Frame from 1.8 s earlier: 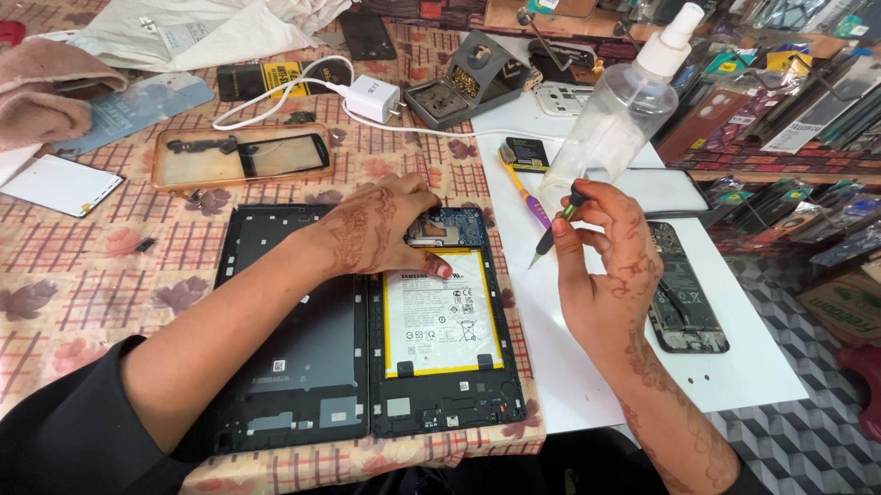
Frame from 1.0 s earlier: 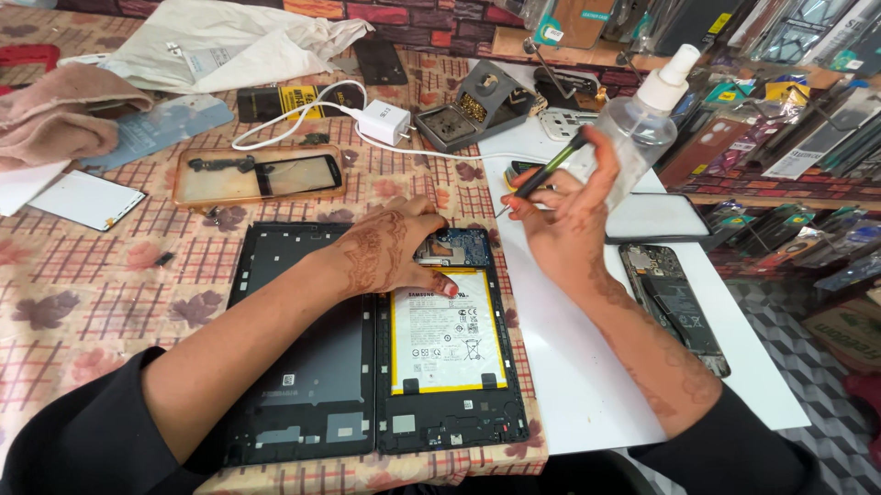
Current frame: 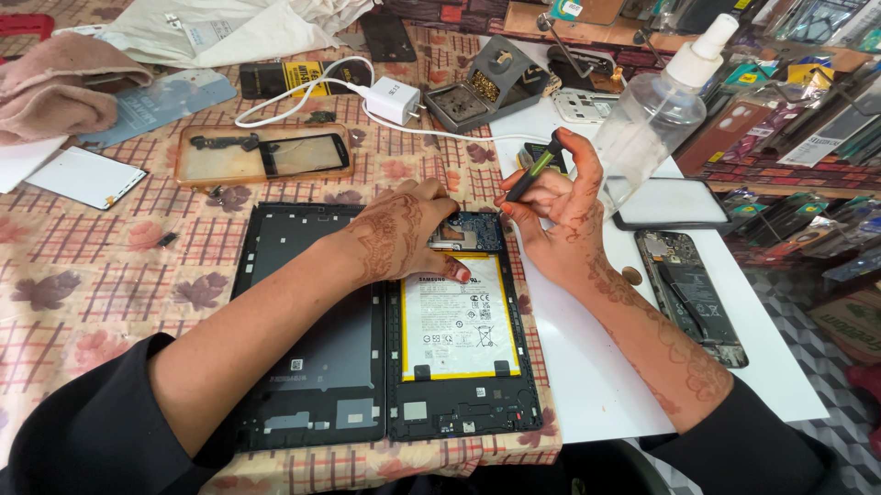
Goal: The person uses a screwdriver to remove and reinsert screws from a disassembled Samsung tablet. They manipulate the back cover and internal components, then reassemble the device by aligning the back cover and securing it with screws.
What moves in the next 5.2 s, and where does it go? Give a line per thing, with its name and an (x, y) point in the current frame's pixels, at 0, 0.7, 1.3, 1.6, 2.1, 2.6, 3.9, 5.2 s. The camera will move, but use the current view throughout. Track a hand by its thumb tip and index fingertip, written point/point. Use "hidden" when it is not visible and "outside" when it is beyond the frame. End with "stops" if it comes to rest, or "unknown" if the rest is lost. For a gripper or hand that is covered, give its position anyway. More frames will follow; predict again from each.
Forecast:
left hand: (461, 288)/(449, 215) (461, 288)/(451, 214) (461, 289)/(451, 213) (459, 288)/(450, 211) (469, 284)/(453, 208) (472, 275)/(454, 212) (364, 263)/(364, 204) (390, 261)/(403, 200)
right hand: (510, 206)/(562, 138) (507, 201)/(545, 148) (512, 190)/(558, 125) (504, 197)/(547, 127) (508, 194)/(547, 129) (514, 190)/(561, 128) (515, 183)/(567, 113) (526, 176)/(581, 103)

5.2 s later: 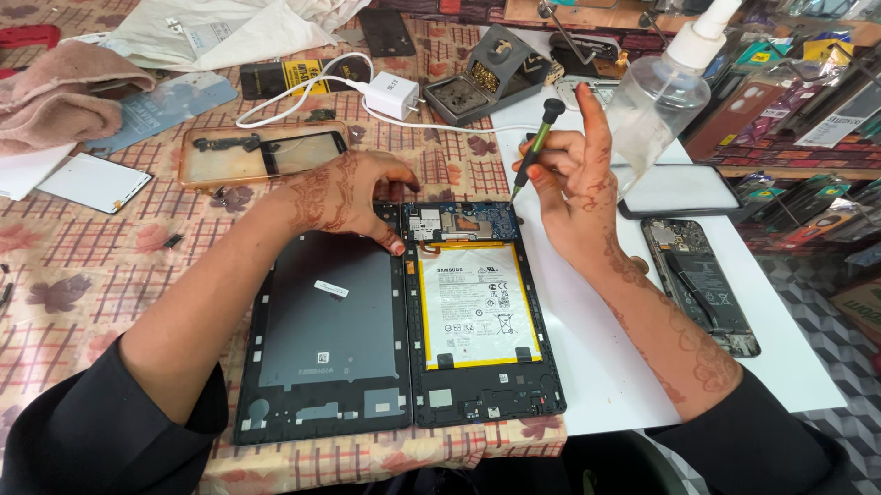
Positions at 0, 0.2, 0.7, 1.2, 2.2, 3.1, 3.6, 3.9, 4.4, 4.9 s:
black and green precision screwdriver: (534, 148) (535, 148) (543, 150) (522, 171) (533, 177) stops
left hand: (396, 257)/(408, 195) (397, 258)/(419, 202) (406, 252)/(416, 197) (465, 251)/(464, 220) (359, 261)/(366, 239) (348, 214)/(348, 192) (343, 197)/(343, 183) (364, 211)/(365, 205) (365, 213)/(364, 207) (356, 235)/(356, 227)
right hand: (530, 167)/(584, 90) (525, 171)/(564, 100) (538, 172)/(574, 101) (510, 193)/(566, 132) (523, 195)/(559, 126) stops

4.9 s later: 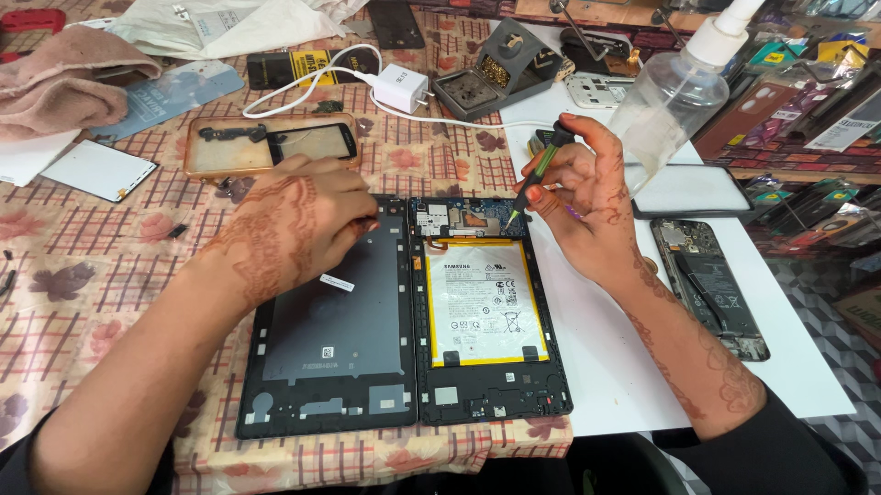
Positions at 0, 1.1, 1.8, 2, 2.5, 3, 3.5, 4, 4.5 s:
left hand: (360, 229)/(361, 221) (357, 190)/(380, 181) (398, 214)/(394, 195) (397, 211)/(402, 197) (382, 205)/(404, 196) (374, 211)/(406, 199) (378, 209)/(404, 201) (379, 209)/(405, 196) (413, 224)/(432, 208)

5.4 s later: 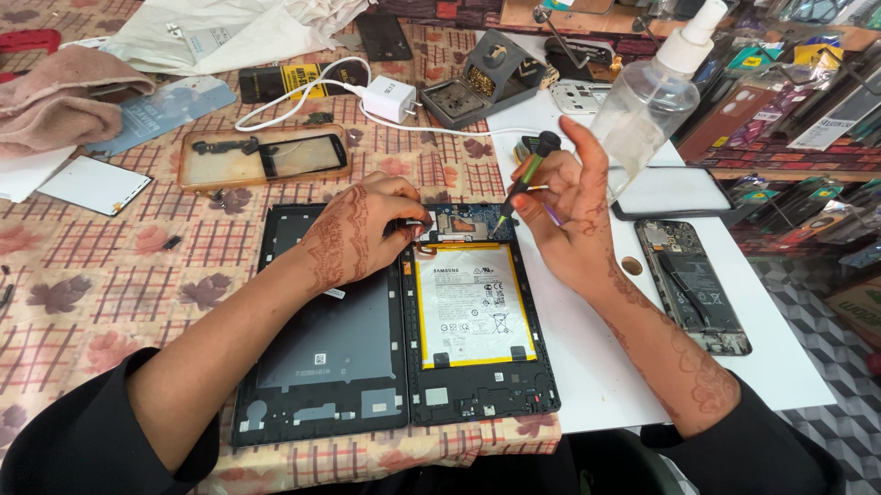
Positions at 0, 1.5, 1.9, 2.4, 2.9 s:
left hand: (410, 235)/(420, 224) (412, 239)/(420, 229) (415, 241)/(423, 230) (444, 260)/(449, 234) (396, 220)/(411, 215)
right hand: (515, 197)/(568, 118) (516, 204)/(535, 145) (510, 206)/(529, 140) (513, 201)/(567, 124) (499, 201)/(549, 131)

